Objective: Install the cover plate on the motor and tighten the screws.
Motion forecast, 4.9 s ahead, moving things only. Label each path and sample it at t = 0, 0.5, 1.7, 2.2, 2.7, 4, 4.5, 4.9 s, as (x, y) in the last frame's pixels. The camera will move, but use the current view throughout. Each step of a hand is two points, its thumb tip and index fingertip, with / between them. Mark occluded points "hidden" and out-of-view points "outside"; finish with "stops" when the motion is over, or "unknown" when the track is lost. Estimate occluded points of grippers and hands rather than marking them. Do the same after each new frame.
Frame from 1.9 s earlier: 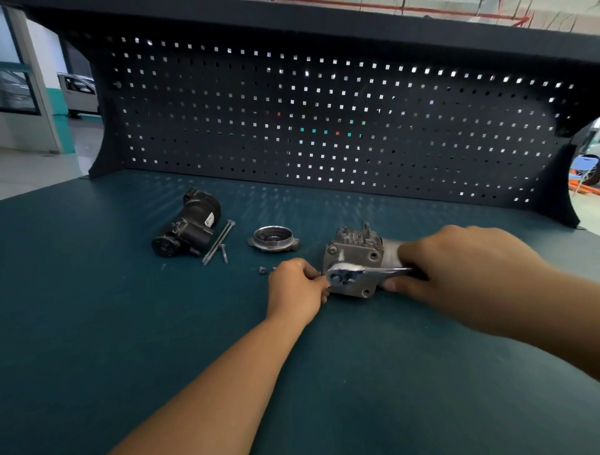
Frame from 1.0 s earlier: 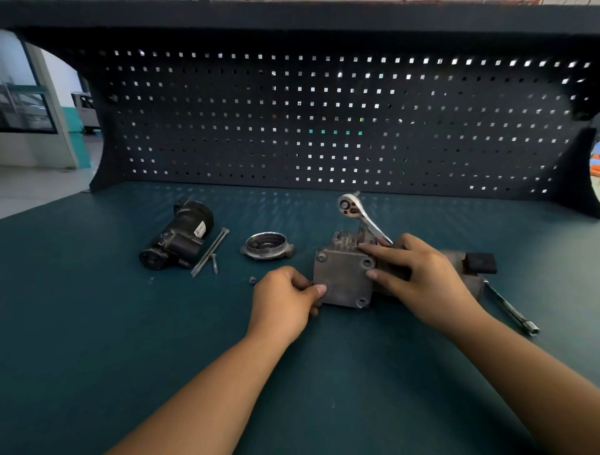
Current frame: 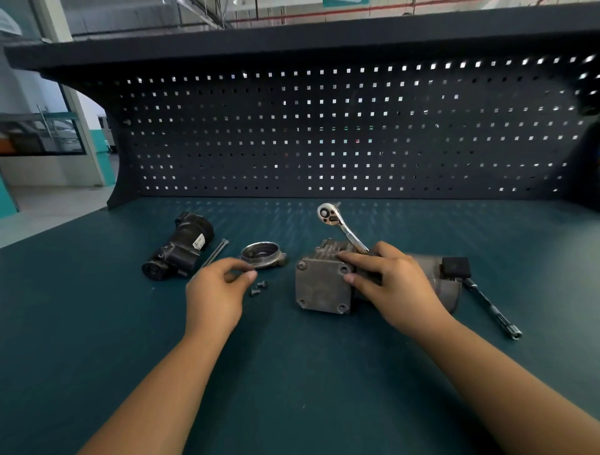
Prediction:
short metal screw: (282, 285) (344, 278) (345, 270) (343, 270) hidden hidden hidden hidden
left hand: (254, 269)/(257, 268) (342, 285)/(348, 280) (347, 272)/(349, 271) (346, 268)/(343, 276) (349, 261)/(346, 276) (343, 263)/(338, 255) (349, 264)/(332, 265) (350, 264)/(328, 273)
right hand: (344, 273)/(338, 247) (343, 271)/(334, 244) (343, 271)/(334, 243) (344, 276)/(333, 246) (344, 274)/(334, 245) (343, 280)/(339, 244) (353, 272)/(342, 244) (358, 267)/(344, 243)

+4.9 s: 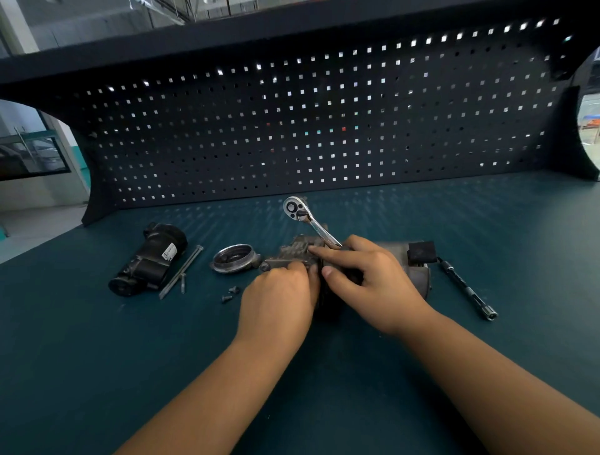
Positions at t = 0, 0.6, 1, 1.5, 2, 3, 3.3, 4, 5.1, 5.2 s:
right hand: (321, 263)/(305, 239) (322, 265)/(305, 242) (321, 266)/(306, 243) (320, 302)/(315, 253) (320, 282)/(317, 252) (321, 284)/(316, 250) (326, 285)/(318, 251) (321, 281)/(318, 251) (322, 287)/(317, 253) (323, 289)/(317, 253)

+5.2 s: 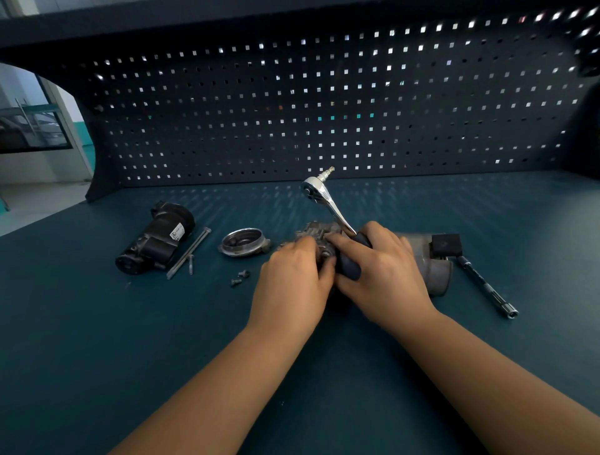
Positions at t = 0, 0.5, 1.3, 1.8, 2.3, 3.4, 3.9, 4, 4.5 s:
chrome ratchet wrench with black grip: (351, 232) (381, 228) (358, 241) (340, 235) (351, 232) (382, 239) (356, 237) (289, 229) (355, 238)
left hand: (333, 249)/(319, 257) (329, 247)/(328, 278) (336, 274)/(344, 277) (329, 266)/(339, 266) (322, 259)/(337, 269) (331, 263)/(344, 273) (332, 267)/(337, 274) (329, 274)/(331, 278) (327, 263)/(345, 270)
right hand: (337, 277)/(333, 241) (382, 244)/(356, 173) (379, 218)/(370, 198) (359, 199)/(344, 193) (370, 187)/(368, 202) (422, 166)/(423, 196) (376, 144)/(380, 180) (239, 157)/(262, 190) (367, 159)/(376, 194)

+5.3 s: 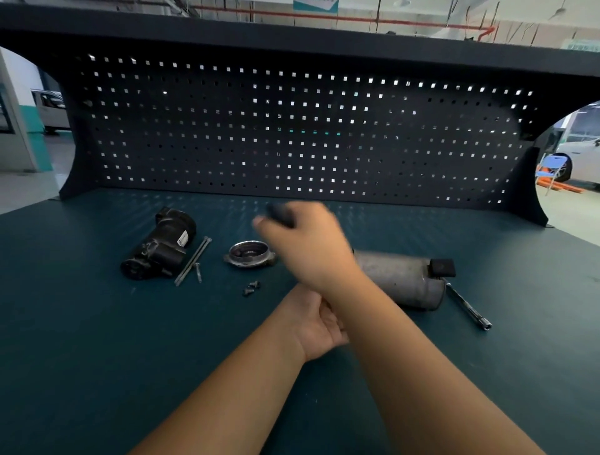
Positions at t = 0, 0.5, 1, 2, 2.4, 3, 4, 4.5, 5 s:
chrome ratchet wrench with black grip: (305, 250) (405, 265) (331, 248) (370, 248) (395, 256) (405, 261) (400, 266) (324, 247) (364, 242)
left hand: (348, 283)/(358, 286) (350, 280)/(369, 286) (347, 282)/(357, 289) (349, 280)/(357, 288) (353, 278)/(365, 284) (345, 272)/(366, 276) (350, 278)/(369, 282) (346, 281)/(356, 286) (348, 280)/(365, 284)
right hand: (258, 214)/(292, 236) (426, 212)/(433, 237) (287, 200)/(316, 229) (362, 184)/(372, 216) (406, 196)/(413, 223) (436, 215)/(438, 242) (418, 214)/(422, 245) (280, 210)/(306, 226) (346, 196)/(366, 218)

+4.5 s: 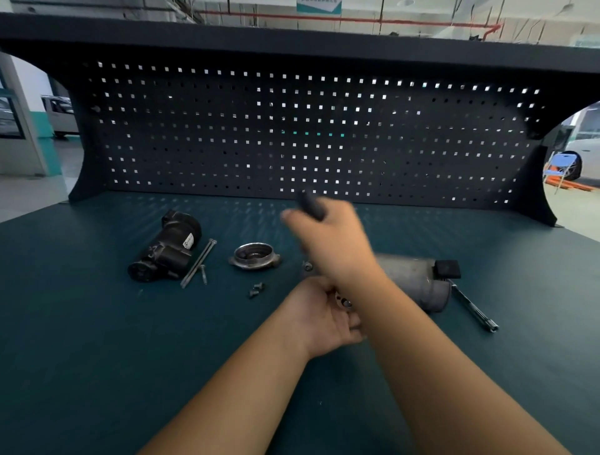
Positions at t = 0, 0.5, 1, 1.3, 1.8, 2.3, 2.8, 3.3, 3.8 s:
chrome ratchet wrench with black grip: (327, 250) (368, 244) (403, 262) (372, 243) (396, 257) (303, 264) (403, 264) (385, 251) (299, 264)
left hand: (350, 283)/(360, 287) (352, 282)/(370, 286) (353, 278)/(373, 281) (349, 282)/(372, 286) (351, 279)/(368, 283) (346, 275)/(361, 282) (351, 278)/(372, 281) (353, 279)/(369, 283) (345, 268)/(361, 280)
right hand: (283, 213)/(310, 229) (349, 198)/(370, 220) (410, 211)/(421, 237) (355, 197)/(374, 222) (398, 202)/(409, 228) (261, 249)/(283, 255) (401, 219)/(412, 242) (375, 205)/(385, 228) (257, 248)/(279, 255)

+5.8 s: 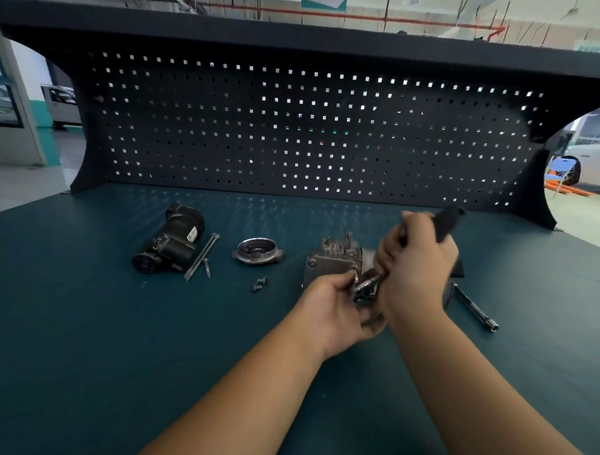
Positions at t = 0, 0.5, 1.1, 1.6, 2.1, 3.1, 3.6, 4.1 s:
chrome ratchet wrench with black grip: (405, 257) (313, 252) (415, 261) (305, 261) (417, 267) (390, 246) (379, 242) (327, 247)
right hand: (397, 217)/(409, 238) (271, 235)/(290, 241) (412, 219)/(427, 243) (268, 247)/(286, 254) (417, 224)/(427, 249) (377, 203)/(392, 226) (363, 201)/(378, 222) (289, 224)/(307, 239)

